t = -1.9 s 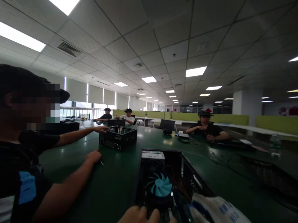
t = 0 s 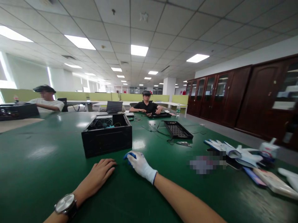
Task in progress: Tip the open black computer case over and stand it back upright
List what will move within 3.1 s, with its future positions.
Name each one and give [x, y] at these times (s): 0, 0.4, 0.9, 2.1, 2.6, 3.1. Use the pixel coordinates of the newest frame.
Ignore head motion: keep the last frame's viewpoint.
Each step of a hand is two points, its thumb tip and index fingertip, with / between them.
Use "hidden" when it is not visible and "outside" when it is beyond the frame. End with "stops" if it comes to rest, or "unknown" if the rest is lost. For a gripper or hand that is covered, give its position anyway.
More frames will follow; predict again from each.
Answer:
left hand: [113, 168]/[117, 163] [114, 168]/[118, 164] [113, 169]/[118, 163] [113, 169]/[119, 164] [113, 169]/[119, 161] [113, 148]/[118, 140]
right hand: [128, 155]/[126, 160] [129, 154]/[128, 158] [125, 160]/[126, 161] [124, 161]/[124, 163] [127, 158]/[126, 160] [140, 145]/[139, 147]

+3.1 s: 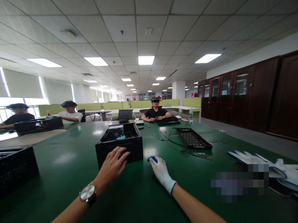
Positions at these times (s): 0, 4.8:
open black computer case: [120, 144] [125, 212]
left hand: [125, 160]/[129, 152] outside
right hand: [151, 157]/[151, 158] outside

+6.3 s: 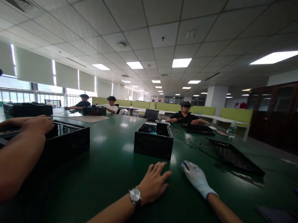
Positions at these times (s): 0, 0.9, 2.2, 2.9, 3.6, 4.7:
left hand: [165, 180]/[171, 168] [162, 192]/[168, 186] [160, 192]/[168, 185] [160, 191]/[167, 187] [161, 191]/[167, 185] [162, 136]/[157, 137]
right hand: [182, 160]/[181, 158] [188, 171]/[181, 165] [184, 170]/[180, 165] [182, 166]/[181, 164] [180, 165]/[180, 163] [182, 163]/[182, 163]

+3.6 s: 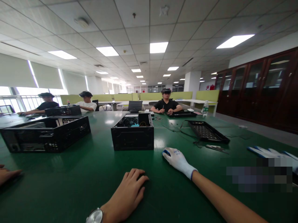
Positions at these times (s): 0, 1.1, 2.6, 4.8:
open black computer case: [134, 131] [133, 132] [132, 217] [142, 194]
left hand: [143, 189]/[151, 180] [142, 128]/[138, 130] outside outside/[151, 204]
right hand: [164, 154]/[164, 151] [165, 151]/[166, 151] [167, 153]/[168, 150] outside

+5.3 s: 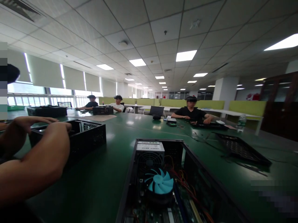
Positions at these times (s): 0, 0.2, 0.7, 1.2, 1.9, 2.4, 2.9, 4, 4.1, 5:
open black computer case: [165, 189] [165, 189] [161, 138] [160, 130] stops

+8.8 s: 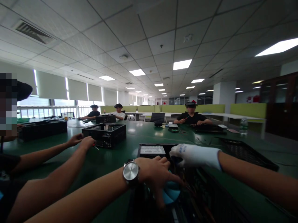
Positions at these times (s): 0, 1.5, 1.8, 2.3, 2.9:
open black computer case: [168, 189] [166, 174] [164, 144] [163, 137] [163, 137]
left hand: [162, 207]/[185, 184] [164, 196]/[161, 184] [162, 142]/[167, 138] [165, 172]/[165, 168] [165, 173]/[165, 169]
right hand: [180, 166]/[171, 161] [175, 186]/[172, 176] [174, 145]/[172, 142] [187, 166]/[187, 165] [187, 167]/[187, 166]

